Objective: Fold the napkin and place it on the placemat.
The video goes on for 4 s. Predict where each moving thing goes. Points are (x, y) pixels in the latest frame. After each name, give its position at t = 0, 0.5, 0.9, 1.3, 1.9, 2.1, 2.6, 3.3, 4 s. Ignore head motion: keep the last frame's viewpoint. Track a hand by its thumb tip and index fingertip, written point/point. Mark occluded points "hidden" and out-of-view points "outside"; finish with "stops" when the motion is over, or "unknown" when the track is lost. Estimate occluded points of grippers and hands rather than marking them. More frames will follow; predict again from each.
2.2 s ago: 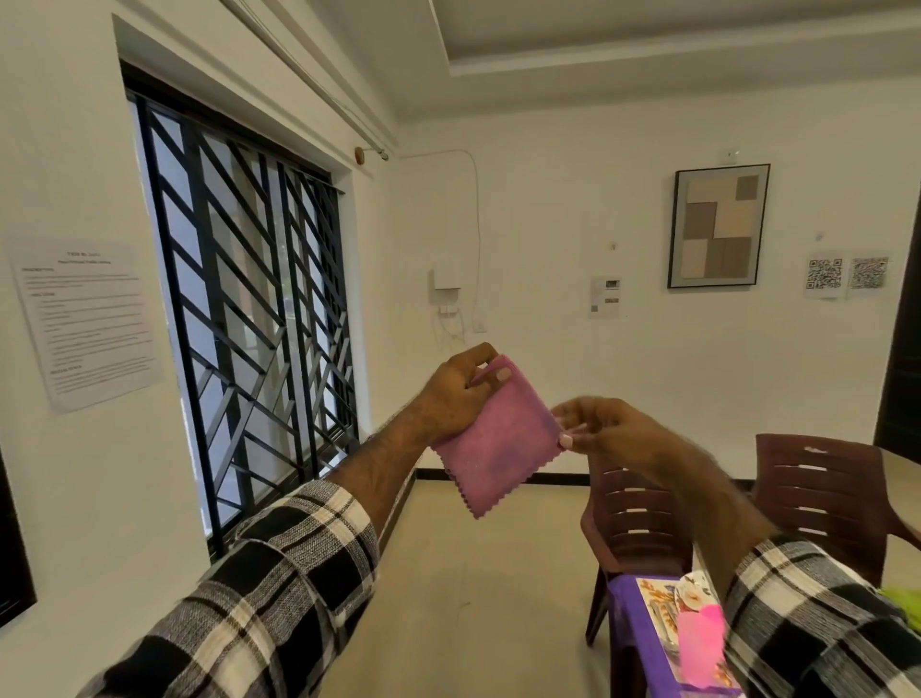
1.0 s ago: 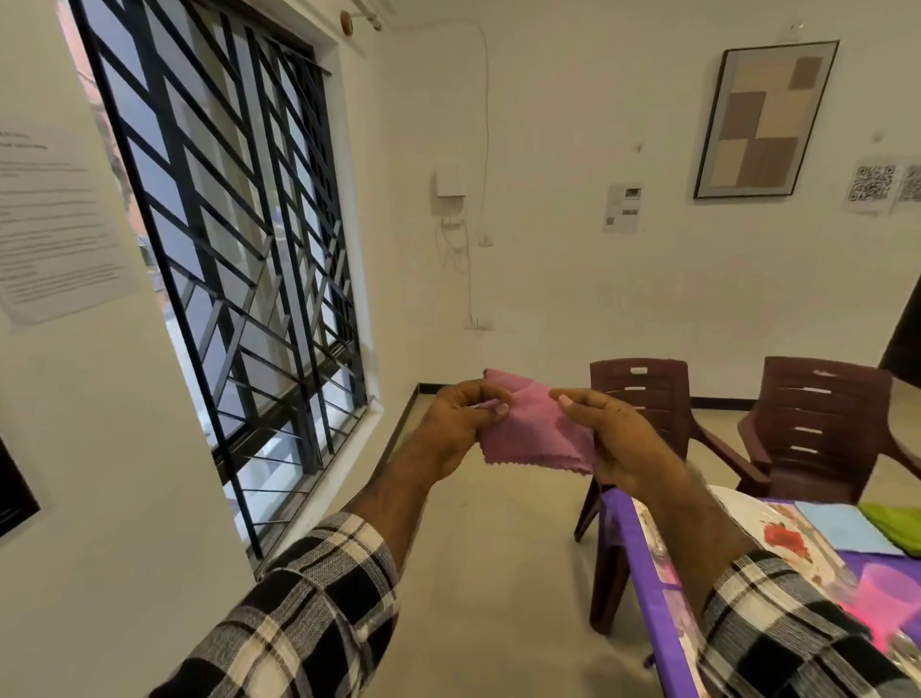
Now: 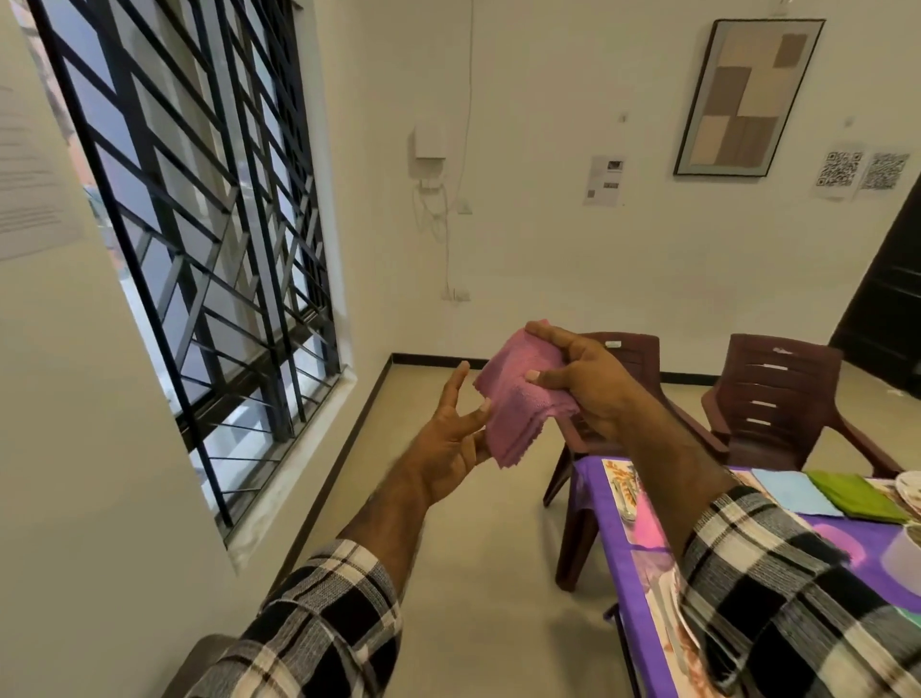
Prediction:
pink cloth napkin: (521, 394) (528, 391) (528, 407) (532, 455) (560, 438) (566, 420) (561, 439) (610, 525) outside
left hand: (499, 407)/(475, 370) (500, 387)/(501, 367) (512, 407)/(511, 383) (532, 428)/(498, 405) (528, 394)/(527, 393) (534, 377)/(529, 383) (544, 388)/(540, 391) (590, 487)/(573, 446) outside
right hand: (527, 381)/(525, 330) (557, 369)/(548, 355) (563, 407)/(552, 378) (567, 427)/(561, 435) (611, 388)/(596, 419) (623, 371)/(600, 405) (599, 398)/(592, 399) (655, 512)/(648, 500) outside

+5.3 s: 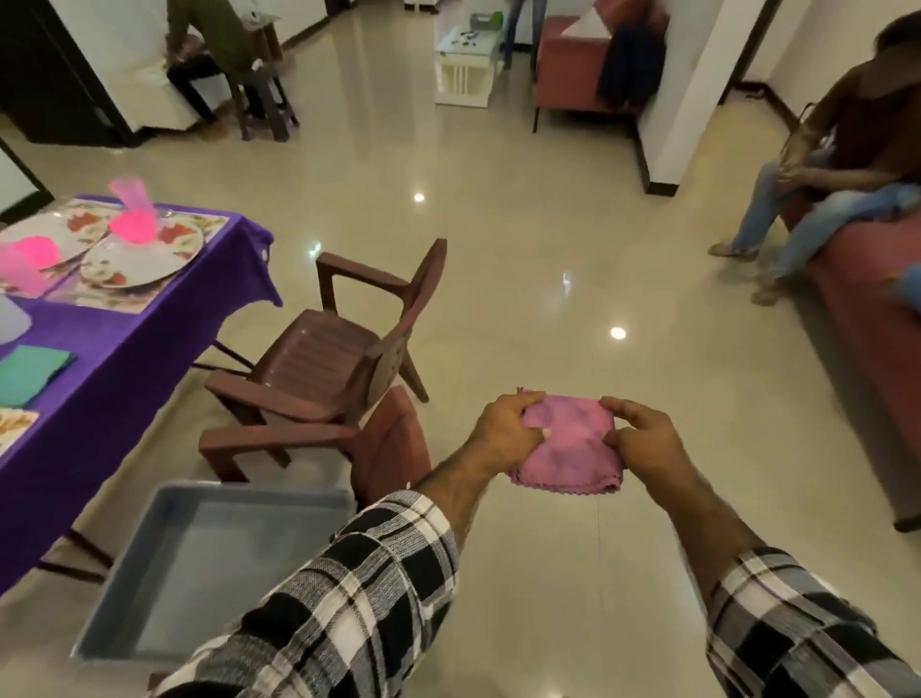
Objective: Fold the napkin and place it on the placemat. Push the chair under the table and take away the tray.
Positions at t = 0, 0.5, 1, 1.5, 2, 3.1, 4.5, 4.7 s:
pink cloth napkin: (570, 445) (547, 274) (496, 168) (419, 118) (314, 110) (130, 208) (85, 322) (85, 322)
left hand: (534, 435)/(543, 405) (534, 261)/(484, 252) (482, 167)/(464, 158) (414, 120)/(400, 118) (318, 119)/(305, 123) (153, 213)/(144, 219) (149, 213)/(138, 229) (222, 182)/(212, 193)
right hand: (616, 444)/(604, 405) (583, 255)/(573, 223) (509, 148)/(507, 140) (425, 100)/(420, 98) (309, 94)/(305, 93) (117, 192)/(104, 188) (140, 205)/(131, 208) (207, 183)/(201, 194)

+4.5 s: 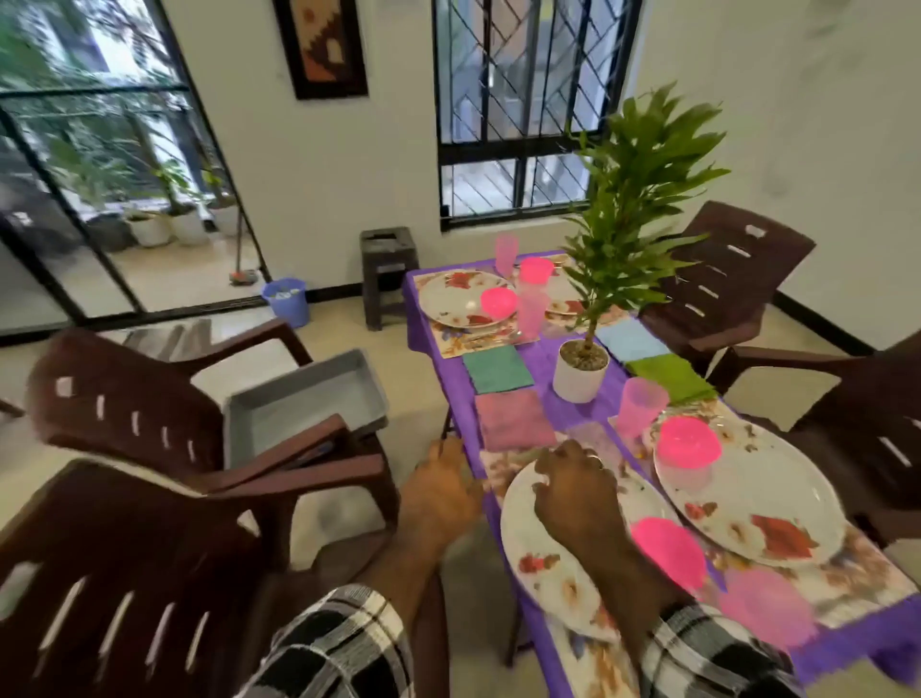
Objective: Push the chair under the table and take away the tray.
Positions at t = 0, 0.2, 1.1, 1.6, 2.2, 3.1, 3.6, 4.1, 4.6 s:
left hand: (486, 477)/(459, 443) (414, 601)/(386, 542) outside outside outside (166, 228)/(180, 220) (258, 246)/(278, 241) (235, 288)/(259, 287) (106, 343)/(128, 347)
right hand: (544, 498)/(544, 483) (480, 607)/(482, 586) outside outside outside (187, 260)/(194, 255) (244, 275)/(257, 276) (212, 307)/(223, 312) (100, 372)/(110, 385)

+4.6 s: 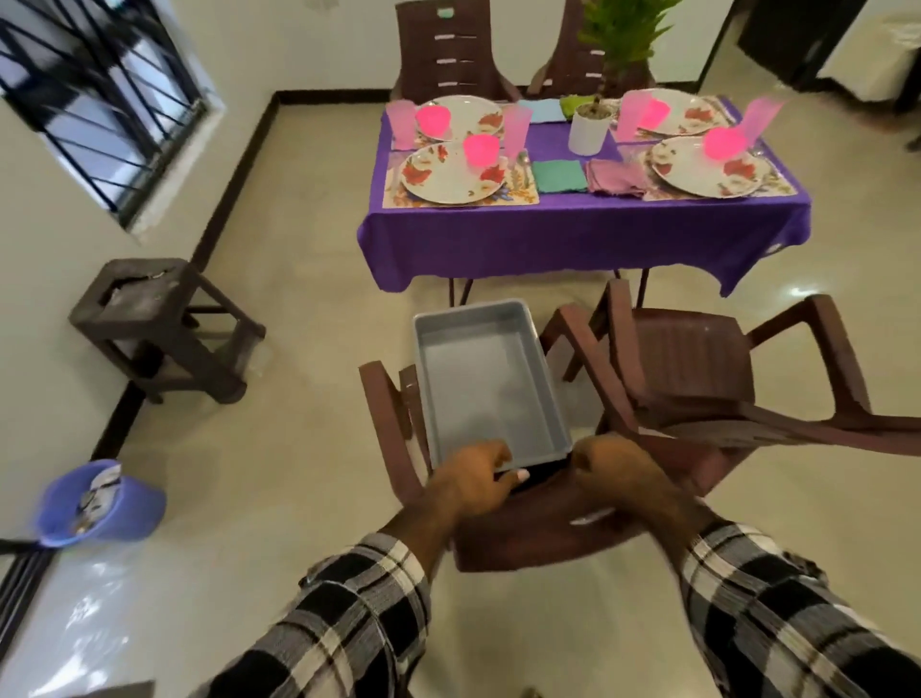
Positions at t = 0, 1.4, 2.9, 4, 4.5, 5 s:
brown plastic armchair: (532, 504) (506, 391) (462, 391) stops
gray plastic tray: (486, 386) (490, 320) (496, 315) stops
brown plastic armchair: (705, 381) (705, 381) (705, 381) (732, 362) (714, 342) (702, 332)
left hand: (524, 473)/(507, 466) (468, 392)/(473, 385) (717, 379)/(664, 341) (825, 402)/(801, 398) (814, 377)/(793, 372) (807, 355)/(784, 352)
right hand: (579, 468)/(583, 468) (556, 393)/(552, 385) (764, 371)/(746, 349) (914, 404)/(881, 396) (900, 367)/(875, 364) (882, 350)/(854, 344)

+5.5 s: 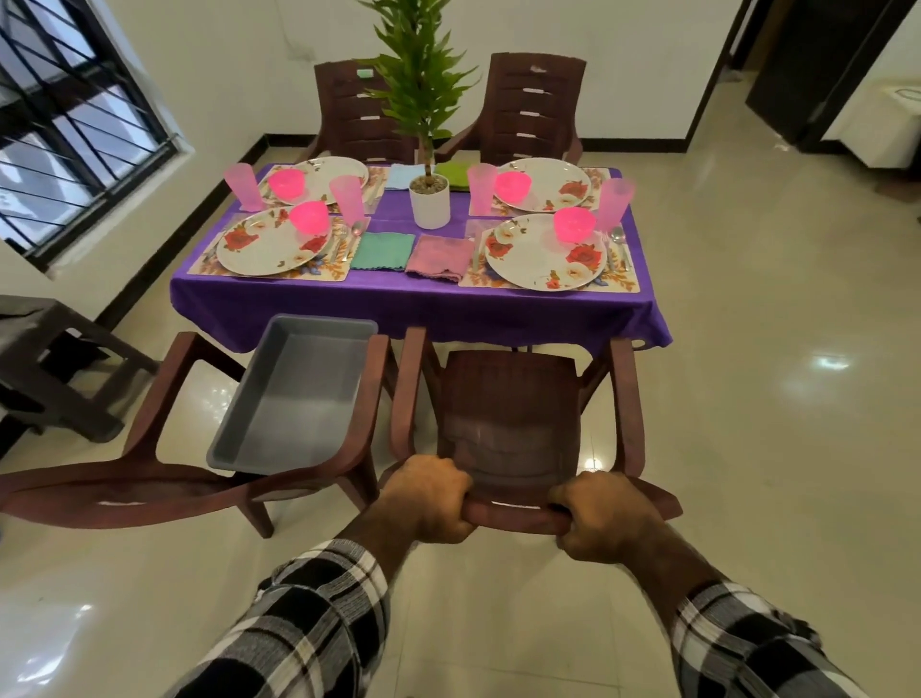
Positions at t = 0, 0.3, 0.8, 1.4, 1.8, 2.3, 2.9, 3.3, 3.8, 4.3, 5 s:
brown plastic armchair: (237, 482) (237, 482) (237, 482) (283, 484) (292, 481) (264, 472) stops
brown plastic armchair: (511, 436) (508, 441) (553, 436) stops
left hand: (475, 522)/(462, 507) (485, 529)/(469, 495) (223, 538)/(229, 427) (118, 506)/(147, 495) (130, 499)/(159, 486) (170, 510)/(222, 443) (251, 511)/(262, 477) (71, 433)/(95, 409) outside outside (174, 117)/(183, 114)
right hand: (561, 530)/(548, 510) (555, 539)/(547, 516) (275, 534)/(296, 473) (221, 503)/(227, 490) (229, 490)/(235, 477) (265, 498)/(285, 456) (356, 491)/(369, 466) (155, 416)/(190, 407) outside (15, 238)/(35, 239) (198, 130)/(207, 134)

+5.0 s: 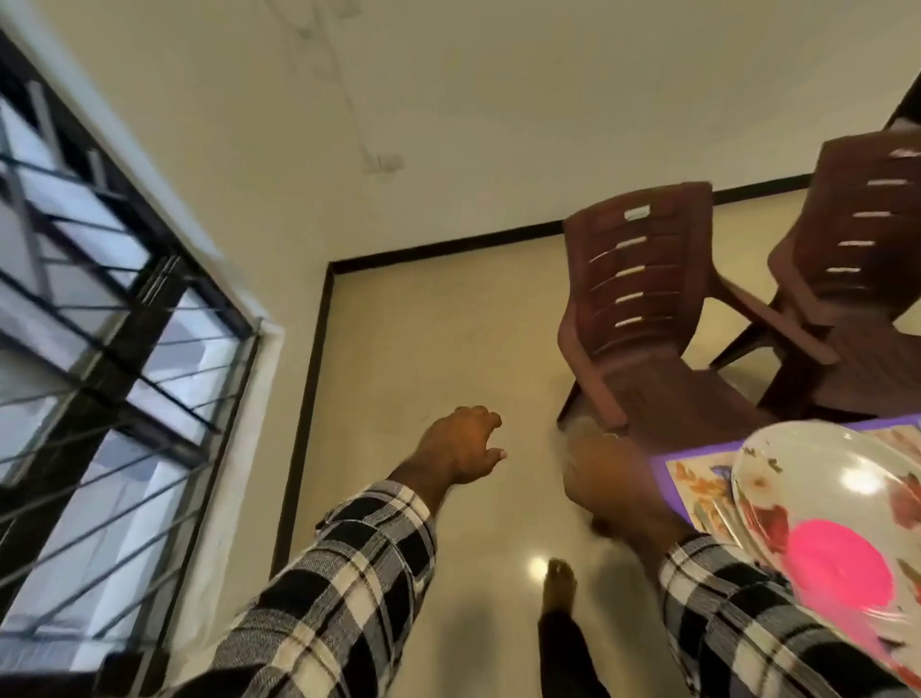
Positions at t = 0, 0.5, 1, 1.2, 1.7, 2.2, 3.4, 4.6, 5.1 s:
brown plastic armchair with sticker: (662, 338) (662, 338) (662, 338) (662, 338) (662, 338) (655, 309) (694, 292) (784, 192) (784, 192)
brown plastic armchair: (861, 281) (861, 281) (861, 281) (861, 281) (861, 281) (861, 281) (861, 281) (868, 279) (877, 302)
left hand: (503, 450)/(494, 422) (489, 250)/(486, 237) (548, 164)/(556, 155) (603, 159)/(615, 152) (680, 178)/(718, 175) (669, 197)/(671, 203) (697, 214)/(698, 230) (870, 119)/(887, 151) (895, 155)/(892, 169)
right hand: (576, 473)/(586, 472) (553, 245)/(560, 247) (605, 184)/(610, 184) (646, 174)/(649, 174) (684, 194)/(680, 203) (641, 202)/(621, 212) (645, 222)/(643, 233) (839, 143)/(846, 151) (838, 159)/(848, 166)

